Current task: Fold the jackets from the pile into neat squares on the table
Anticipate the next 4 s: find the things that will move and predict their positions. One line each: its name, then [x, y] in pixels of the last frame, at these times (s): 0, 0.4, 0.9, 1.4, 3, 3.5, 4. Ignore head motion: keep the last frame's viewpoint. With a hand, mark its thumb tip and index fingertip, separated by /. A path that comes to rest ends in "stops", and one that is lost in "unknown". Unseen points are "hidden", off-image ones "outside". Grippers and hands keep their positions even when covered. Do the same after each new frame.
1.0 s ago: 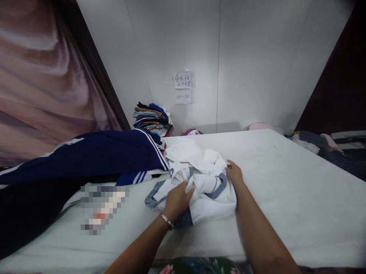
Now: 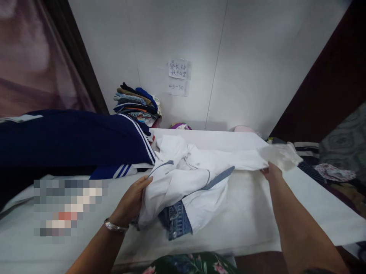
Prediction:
white jacket with denim trim: [189, 184] [192, 183] [188, 183] [203, 170] [210, 197] [210, 102] [208, 161]
left hand: [154, 177]/[157, 176] [178, 171]/[181, 170] [190, 159]/[180, 157] [153, 124]/[152, 128] [160, 198]/[165, 195] unknown
right hand: [266, 155]/[267, 156] [232, 181]/[228, 183] [219, 181]/[218, 177] [258, 171]/[259, 164] [275, 210]/[264, 197] [281, 76]/[280, 77] [272, 152]/[265, 142]

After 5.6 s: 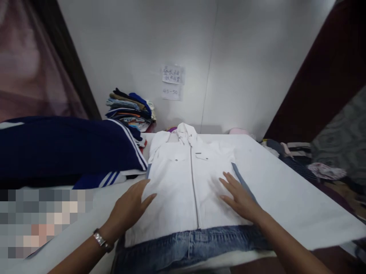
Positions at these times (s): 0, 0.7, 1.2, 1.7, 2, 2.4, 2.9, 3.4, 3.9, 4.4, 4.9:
white jacket with denim trim: [193, 192] [193, 185] [192, 184] [192, 182] [192, 185] [195, 182] [194, 190] [194, 190] [194, 186] [195, 178] [192, 175]
left hand: [156, 193]/[151, 181] [166, 192]/[164, 180] unknown
right hand: [223, 196]/[220, 181] [239, 153]/[238, 155] unknown

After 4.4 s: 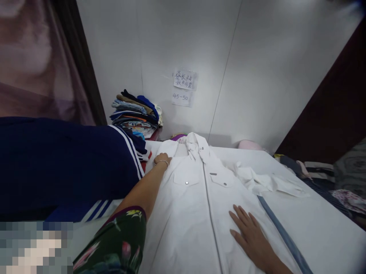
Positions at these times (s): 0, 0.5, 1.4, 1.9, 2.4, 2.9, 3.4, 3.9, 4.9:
white jacket with denim trim: [208, 207] [208, 209] [211, 221] [211, 221] [204, 209] [213, 214] [217, 229] [215, 234] [227, 261]
left hand: [171, 158]/[166, 157] [157, 137]/[153, 135] [164, 176]/[156, 170] [178, 194]/[175, 181] [177, 194]/[173, 181] [178, 193]/[174, 181] [189, 192]/[186, 184] [239, 248]/[224, 231] [270, 215]/[264, 210]
right hand: [234, 233]/[229, 213] [234, 232]/[229, 213] [234, 229]/[231, 210] [268, 188]/[264, 185] [285, 175]/[282, 176] [322, 171]/[323, 170] [263, 231]/[256, 215] outside/[301, 258] outside

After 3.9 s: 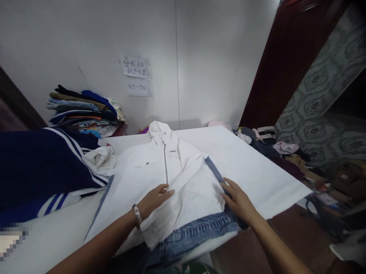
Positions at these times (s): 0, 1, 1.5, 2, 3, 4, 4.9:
white jacket with denim trim: [169, 192] [169, 201] [156, 202] [149, 199] [161, 197] [163, 189] [165, 189]
left hand: [173, 189]/[172, 186] [177, 160]/[180, 159] unknown
right hand: [223, 194]/[219, 184] [233, 200]/[229, 191] [186, 221]/[179, 209] [170, 234]/[164, 226] [185, 210]/[183, 196] [206, 214]/[208, 198] [212, 212]/[210, 202]

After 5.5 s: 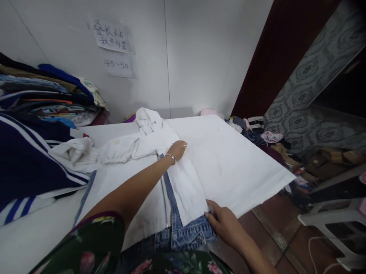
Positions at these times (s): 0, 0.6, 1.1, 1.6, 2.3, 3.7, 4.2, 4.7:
white jacket with denim trim: [157, 183] [149, 191] [149, 196] [148, 194] [152, 194] [148, 190] [135, 189] [146, 192]
left hand: [185, 147]/[186, 145] [178, 163]/[178, 155] [156, 158]/[157, 155] [94, 151]/[96, 150] [146, 158]/[151, 157] [104, 139]/[101, 142] [93, 118]/[88, 111] [173, 197]/[186, 187]
right hand: [208, 213]/[205, 201] [183, 223]/[181, 201] [176, 218]/[174, 197] unknown

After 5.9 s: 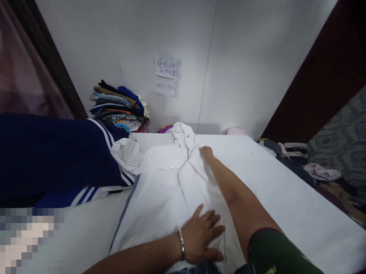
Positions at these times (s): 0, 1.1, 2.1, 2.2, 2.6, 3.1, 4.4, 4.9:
white jacket with denim trim: [178, 198] [183, 202] [181, 204] [181, 204] [179, 209] [179, 209] [179, 209] [173, 213]
left hand: [223, 266]/[227, 229] [224, 263]/[226, 228] [211, 264]/[217, 239] [211, 265]/[217, 237] outside/[226, 263] outside/[223, 263] [127, 148]/[137, 141] [114, 131]/[107, 131]
right hand: [201, 147]/[200, 150] [208, 163]/[210, 159] [243, 255]/[249, 262] [243, 246]/[248, 252] [240, 237]/[231, 221] [239, 238]/[236, 211] [208, 251]/[201, 227] [209, 251]/[202, 228]

